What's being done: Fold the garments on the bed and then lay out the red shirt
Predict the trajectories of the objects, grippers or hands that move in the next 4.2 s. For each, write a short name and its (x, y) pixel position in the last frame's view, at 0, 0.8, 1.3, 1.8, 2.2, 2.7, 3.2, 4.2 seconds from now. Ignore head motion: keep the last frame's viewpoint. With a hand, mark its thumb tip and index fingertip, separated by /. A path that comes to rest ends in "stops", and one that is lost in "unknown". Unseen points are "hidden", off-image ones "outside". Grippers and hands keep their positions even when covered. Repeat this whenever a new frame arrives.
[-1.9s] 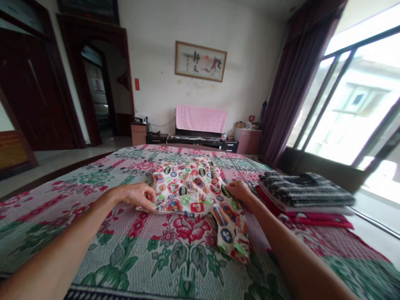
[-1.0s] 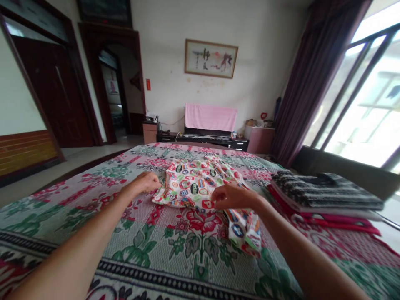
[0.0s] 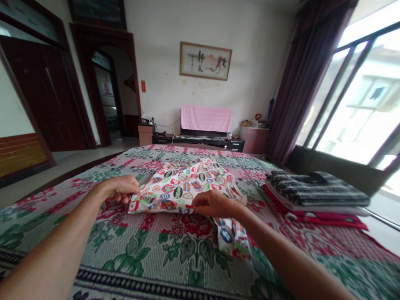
colorful cartoon-print shirt: (189, 191) (191, 193) (192, 190) (191, 191) (196, 191) (195, 198) stops
left hand: (142, 197)/(136, 197) (214, 234)/(225, 236) (206, 223)/(212, 228) (207, 227)/(218, 232) (207, 224)/(214, 226) (145, 204)/(140, 200) (144, 205)/(141, 201) (130, 216)/(133, 215)
right hand: (199, 209)/(194, 210) (238, 199)/(232, 199) (236, 219)/(228, 222) (246, 217)/(243, 220) (245, 214)/(248, 220) (243, 196)/(247, 202) (247, 192)/(247, 195) (205, 229)/(200, 231)

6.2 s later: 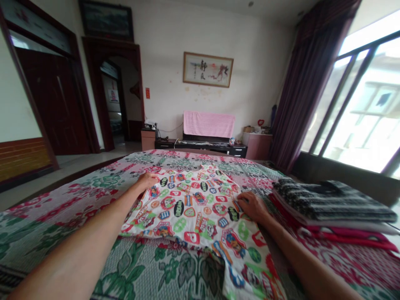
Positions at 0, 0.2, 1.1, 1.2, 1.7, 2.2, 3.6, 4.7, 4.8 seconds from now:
colorful cartoon-print shirt: (193, 208) (192, 207) (194, 209) (194, 210) (194, 211) (193, 207) (195, 196) stops
right hand: (239, 200)/(236, 200) (239, 200)/(236, 200) (247, 225)/(242, 225) (249, 227)/(244, 228) (236, 283)/(230, 276) (236, 246)/(232, 247) unknown

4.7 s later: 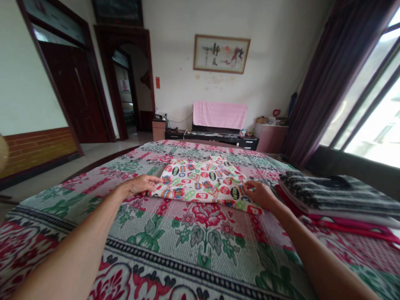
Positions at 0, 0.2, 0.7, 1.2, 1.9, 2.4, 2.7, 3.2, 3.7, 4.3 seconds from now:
left hand: (157, 191)/(163, 184) (157, 189)/(163, 183) (160, 186)/(163, 181) (159, 187)/(162, 182) (154, 180)/(150, 185) (160, 180)/(159, 181) (170, 172)/(166, 167) (166, 170)/(167, 164) (162, 171)/(163, 171) (152, 192)/(155, 194)
right hand: (245, 188)/(243, 187) (245, 187)/(244, 186) (243, 213)/(241, 209) (251, 208)/(242, 212) (235, 195)/(231, 198) (230, 193)/(228, 196) (230, 193)/(228, 196) (230, 194)/(228, 196) (229, 194)/(228, 196) (227, 207)/(218, 211)

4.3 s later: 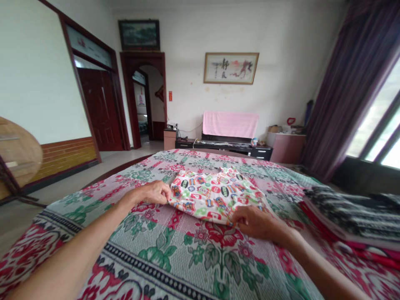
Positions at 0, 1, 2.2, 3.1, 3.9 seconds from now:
colorful cartoon-print shirt: (214, 196) (210, 200) stops
left hand: (163, 203)/(167, 205) (174, 176)/(172, 178) (178, 179)/(181, 175) (179, 176)/(176, 180) (179, 172)/(177, 173)
right hand: (243, 225)/(234, 229) (244, 208)/(239, 207) stops

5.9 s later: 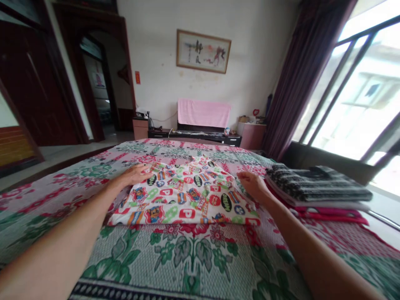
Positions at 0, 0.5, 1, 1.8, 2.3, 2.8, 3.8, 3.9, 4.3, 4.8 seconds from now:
colorful cartoon-print shirt: (186, 192) (185, 191) (185, 190) (185, 191) (185, 192) (186, 191) (186, 193) (187, 192) (188, 190) (184, 204)
left hand: (152, 174)/(149, 169) (150, 177)/(147, 169) (151, 177)/(146, 169) (147, 172)/(145, 169) (143, 177)/(140, 179) unknown
right hand: (241, 179)/(236, 177) (231, 177)/(234, 181) (232, 175)/(232, 175) (223, 181)/(220, 179) (219, 186)/(218, 185) (219, 185)/(217, 185) (236, 212)/(232, 209) (240, 221)/(234, 214) (244, 210)/(235, 215) (253, 233)/(244, 241)

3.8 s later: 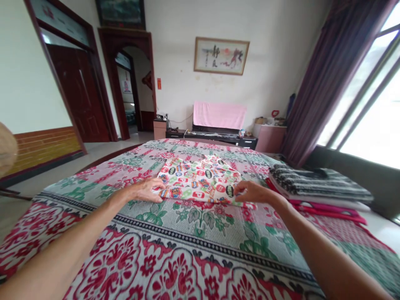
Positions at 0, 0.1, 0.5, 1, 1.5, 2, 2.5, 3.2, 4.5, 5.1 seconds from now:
colorful cartoon-print shirt: (198, 181) (199, 181) (200, 179) (197, 187) (194, 190) (194, 188) (193, 188) (196, 186) stops
left hand: (159, 201)/(165, 192) (159, 198)/(165, 191) (158, 190)/(164, 193) (149, 198)/(153, 202) (144, 195)/(145, 195) (151, 184)/(149, 184) (149, 187)/(151, 186) (174, 191)/(171, 194) (181, 192)/(178, 193) (199, 205)/(202, 194)
right hand: (237, 199)/(234, 197) (240, 206)/(236, 201) (244, 199)/(237, 202) (248, 213)/(241, 218) (233, 190)/(228, 190) (237, 189)/(231, 187) (234, 188)/(228, 183) (224, 203)/(221, 210) (237, 196)/(230, 201) (234, 186)/(231, 186)

